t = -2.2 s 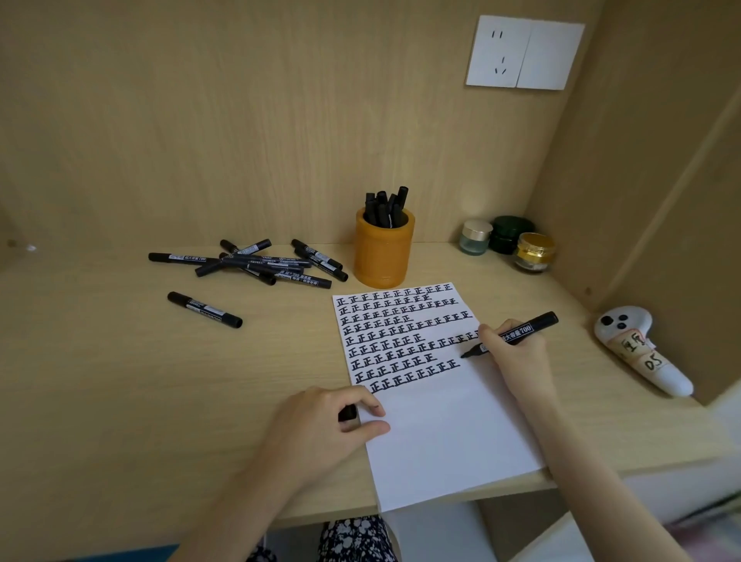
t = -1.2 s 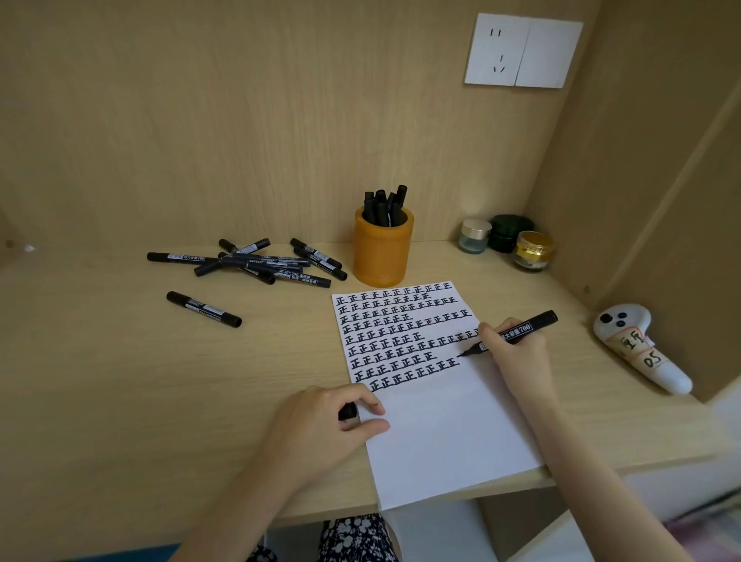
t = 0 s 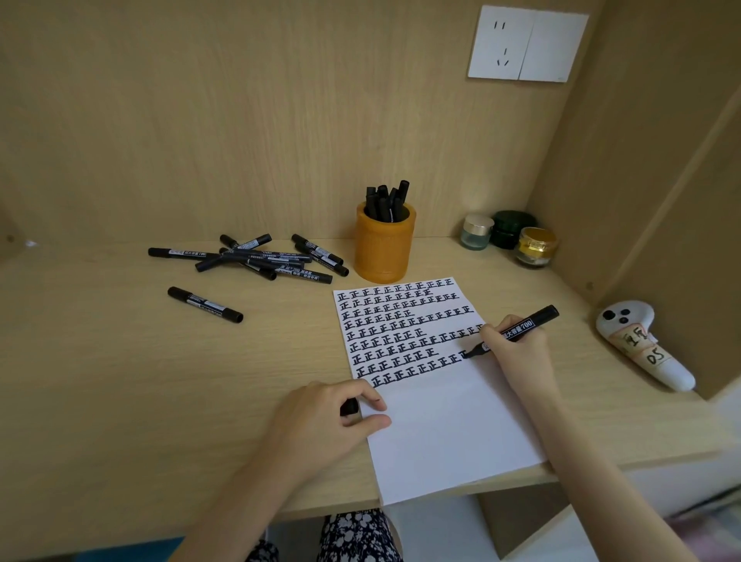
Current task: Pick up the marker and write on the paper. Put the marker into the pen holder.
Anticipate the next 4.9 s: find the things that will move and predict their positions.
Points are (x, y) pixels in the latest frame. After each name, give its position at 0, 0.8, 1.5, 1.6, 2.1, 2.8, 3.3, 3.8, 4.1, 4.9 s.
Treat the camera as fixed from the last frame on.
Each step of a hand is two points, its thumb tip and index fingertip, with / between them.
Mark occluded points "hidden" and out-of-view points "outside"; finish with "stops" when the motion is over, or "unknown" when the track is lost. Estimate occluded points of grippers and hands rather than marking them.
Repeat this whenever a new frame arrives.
black marker: (513, 331) (520, 331) (485, 326) (467, 328) (410, 350) (375, 334) (365, 327) (426, 203) (427, 171) (396, 201)
left hand: (396, 418)/(387, 407) (394, 419)/(385, 408) (373, 382)/(367, 360) (374, 383)/(362, 364) (371, 383)/(360, 367) (352, 368)/(350, 360) (350, 338)/(352, 331) (322, 307)/(327, 298) (318, 312)/(332, 307) (320, 314)/(333, 308)
right hand: (483, 329)/(497, 342) (492, 329)/(506, 342) (464, 301)/(459, 322) (443, 308)/(451, 326) (393, 329)/(410, 345) (360, 332)/(373, 364) (378, 325)/(380, 305) (424, 205)/(437, 186) (427, 175)/(458, 130) (411, 200)/(402, 182)

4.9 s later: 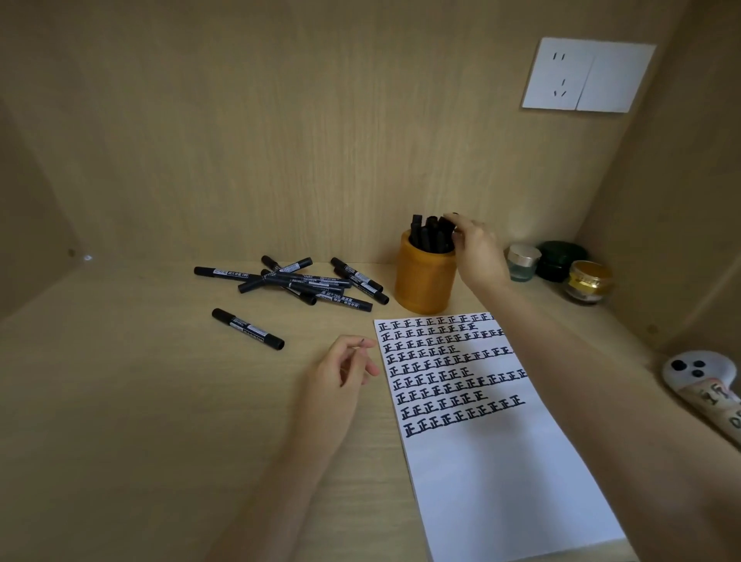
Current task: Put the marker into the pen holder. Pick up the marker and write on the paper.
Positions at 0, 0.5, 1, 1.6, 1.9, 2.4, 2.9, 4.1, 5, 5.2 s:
black marker: (248, 329) (248, 329) (247, 329) (363, 350) (395, 361) (434, 382) (453, 399) (585, 374) stops
left hand: (366, 349)/(380, 343) (353, 347)/(361, 330) (258, 339)/(281, 314) (377, 356)/(369, 317) (380, 383)/(377, 364) (415, 395)/(416, 408) (451, 413)/(445, 416) (444, 472)/(436, 460) (446, 472)/(438, 463) (445, 472)/(439, 466)
right hand: (459, 230)/(449, 212) (462, 244)/(470, 214) (446, 281)/(434, 263) (366, 340)/(371, 355) (422, 332)/(412, 344) (410, 375)/(411, 389) (435, 382)/(440, 399) (542, 362)/(556, 384) (541, 366)/(555, 385) (544, 371)/(563, 387)

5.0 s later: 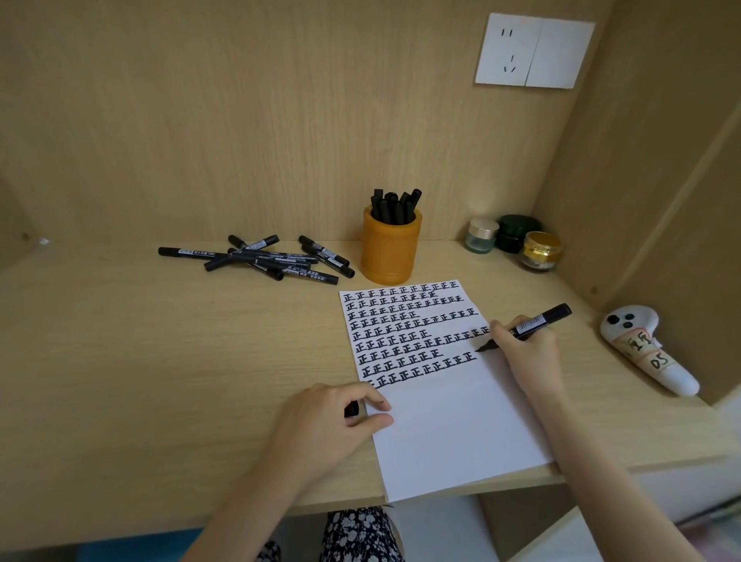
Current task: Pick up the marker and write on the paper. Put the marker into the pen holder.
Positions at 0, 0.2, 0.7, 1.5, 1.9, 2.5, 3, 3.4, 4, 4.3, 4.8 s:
black marker: (524, 328) (527, 328) (528, 329) (524, 329) (531, 329) (543, 325) (451, 332) (405, 353) (385, 344) (375, 340) (377, 305)
left hand: (399, 417)/(394, 411) (398, 417)/(394, 413) (397, 416)/(393, 408) (398, 414)/(394, 406) (398, 415)/(393, 407) (386, 398)/(389, 387) (376, 388)/(361, 365) (375, 388)/(359, 369) (366, 380)/(354, 374) (358, 369)/(351, 359) (368, 320)/(366, 311)
right hand: (492, 324)/(504, 340) (495, 330)/(510, 342) (499, 327)/(507, 342) (492, 330)/(507, 344) (502, 330)/(517, 342) (500, 301)/(509, 323) (430, 314)/(455, 338) (386, 339)/(404, 355) (367, 347)/(367, 350) (377, 321)/(384, 359) (380, 310)/(379, 298)

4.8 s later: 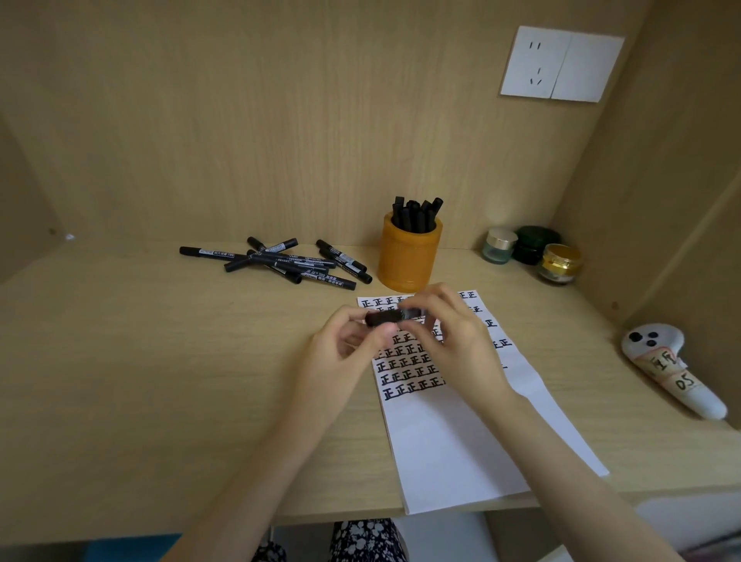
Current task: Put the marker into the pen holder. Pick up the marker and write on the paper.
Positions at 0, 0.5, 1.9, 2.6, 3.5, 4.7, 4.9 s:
black marker: (404, 315) (466, 183) (436, 212) stops
black marker: (320, 278) (320, 278) (318, 277) (387, 303) (421, 342) (564, 342) (564, 342)
left hand: (394, 329)/(390, 320) (356, 315)/(362, 312) (321, 278)/(335, 256) (399, 311)/(399, 287) (408, 359)/(404, 368) (423, 410)/(407, 383) (424, 411)/(407, 383)
right hand: (403, 318)/(401, 307) (468, 180)/(492, 158) (403, 297)/(388, 296) (399, 287)/(386, 293) (438, 316)/(422, 329) (523, 327)/(538, 350) (527, 334)/(543, 351)

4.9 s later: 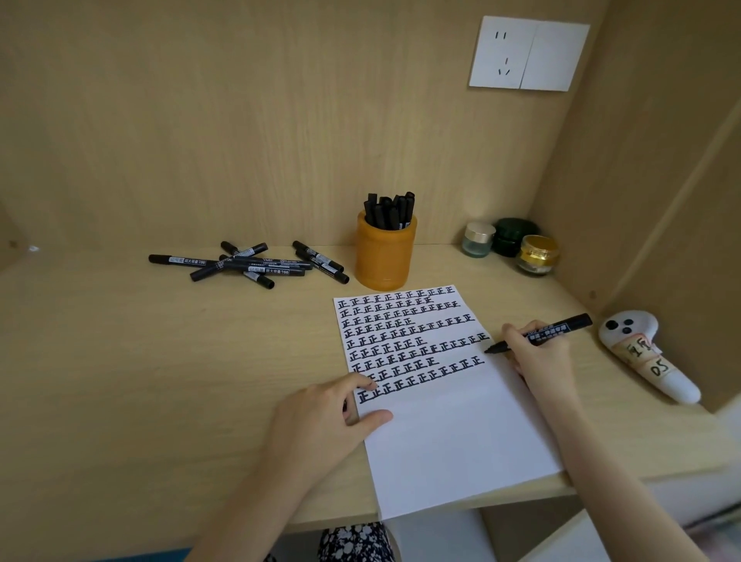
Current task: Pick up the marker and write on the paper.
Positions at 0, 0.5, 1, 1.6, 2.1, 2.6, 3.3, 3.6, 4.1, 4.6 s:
black marker: (538, 334) (535, 335) (536, 335) (539, 335) (537, 336) (537, 336) (554, 334) (521, 322) (432, 343) (401, 357)
left hand: (397, 411)/(381, 384) (398, 410)/(382, 381) (398, 410)/(382, 381) (398, 410)/(381, 379) (396, 409)/(381, 380) (397, 409)/(382, 379) (392, 403)/(380, 380) (360, 378)/(377, 347) (374, 396)/(355, 359) (372, 397)/(358, 379)
right hand: (504, 327)/(519, 344) (501, 326)/(513, 345) (502, 331)/(513, 344) (506, 333)/(518, 343) (504, 335)/(516, 344) (501, 334)/(514, 345) (515, 321)/(532, 338) (493, 301)/(485, 319) (405, 326)/(433, 350) (378, 353)/(382, 364)

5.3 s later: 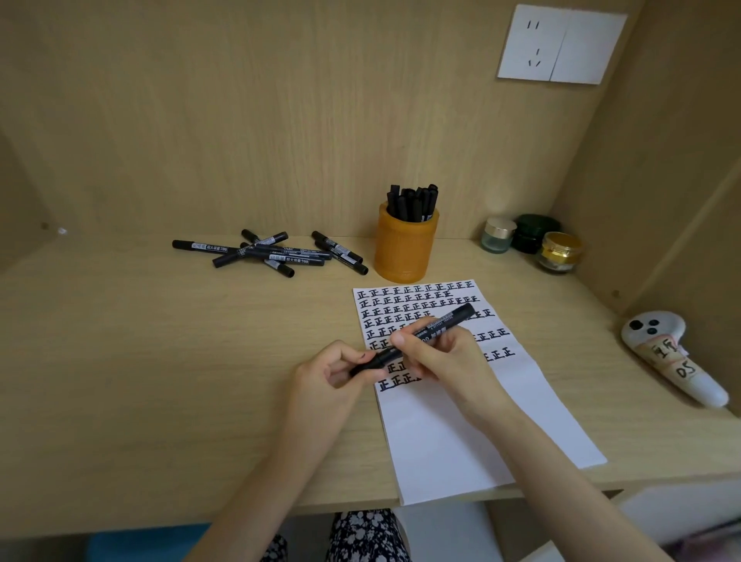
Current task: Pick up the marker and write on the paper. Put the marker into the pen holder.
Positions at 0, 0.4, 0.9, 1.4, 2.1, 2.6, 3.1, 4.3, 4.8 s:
black marker: (413, 340) (410, 341) (409, 341) (390, 335) (445, 171) (423, 185) (418, 192) stops
black marker: (337, 247) (337, 247) (337, 247) (337, 247) (337, 247) (337, 247) (337, 247) (370, 282) (408, 332)
left hand: (385, 375)/(373, 366) (383, 376)/(374, 368) (384, 374)/(376, 358) (371, 349)/(366, 325) (355, 315)/(361, 298) (352, 314)/(359, 301) (343, 311)/(352, 298) (349, 308)/(320, 251) (388, 344)/(389, 342)
right hand: (392, 336)/(396, 343) (388, 344)/(392, 346) (388, 343)/(392, 346) (411, 324)/(419, 292) (440, 178)/(476, 126) (427, 179)/(429, 154) (417, 211)/(411, 194) (404, 279)/(404, 282) (404, 319)/(401, 334)

